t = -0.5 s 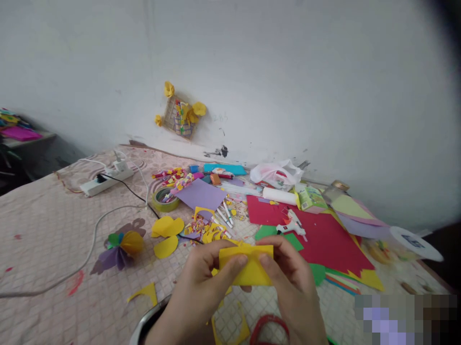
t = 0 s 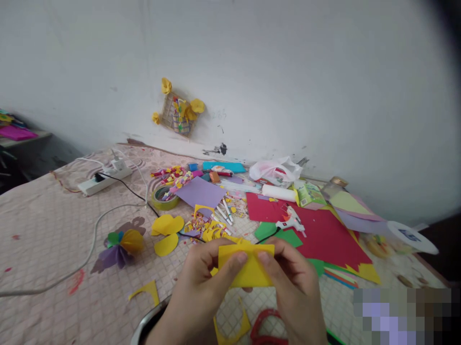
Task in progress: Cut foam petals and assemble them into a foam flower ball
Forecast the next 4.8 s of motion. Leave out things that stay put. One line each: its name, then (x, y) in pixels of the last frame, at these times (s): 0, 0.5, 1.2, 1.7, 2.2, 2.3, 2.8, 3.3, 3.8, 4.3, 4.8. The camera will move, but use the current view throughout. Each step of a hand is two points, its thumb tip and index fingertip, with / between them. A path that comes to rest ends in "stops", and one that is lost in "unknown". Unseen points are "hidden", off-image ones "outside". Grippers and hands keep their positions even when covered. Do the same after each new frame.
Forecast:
small rectangular yellow foam sheet: (246, 265) (249, 268) (250, 273) (251, 273) (250, 273) (249, 273) (239, 271) (239, 273) (243, 251) (246, 253) (252, 248)
left hand: (252, 254)/(253, 267) (251, 254)/(247, 266) (249, 254)/(243, 270) (252, 255)/(245, 269) (248, 253)/(241, 271) (246, 251)/(240, 269) (239, 247)/(236, 264) (227, 228)/(226, 254) (257, 251)/(254, 245) (252, 249)/(250, 247) (246, 244)/(236, 250)
right hand: (258, 251)/(260, 267) (261, 251)/(264, 268) (263, 254)/(264, 269) (264, 256)/(266, 270) (264, 255)/(268, 272) (263, 255)/(267, 272) (250, 263)/(256, 275) (249, 262)/(258, 277) (257, 250)/(260, 265) (253, 249)/(257, 265) (261, 244)/(261, 259)

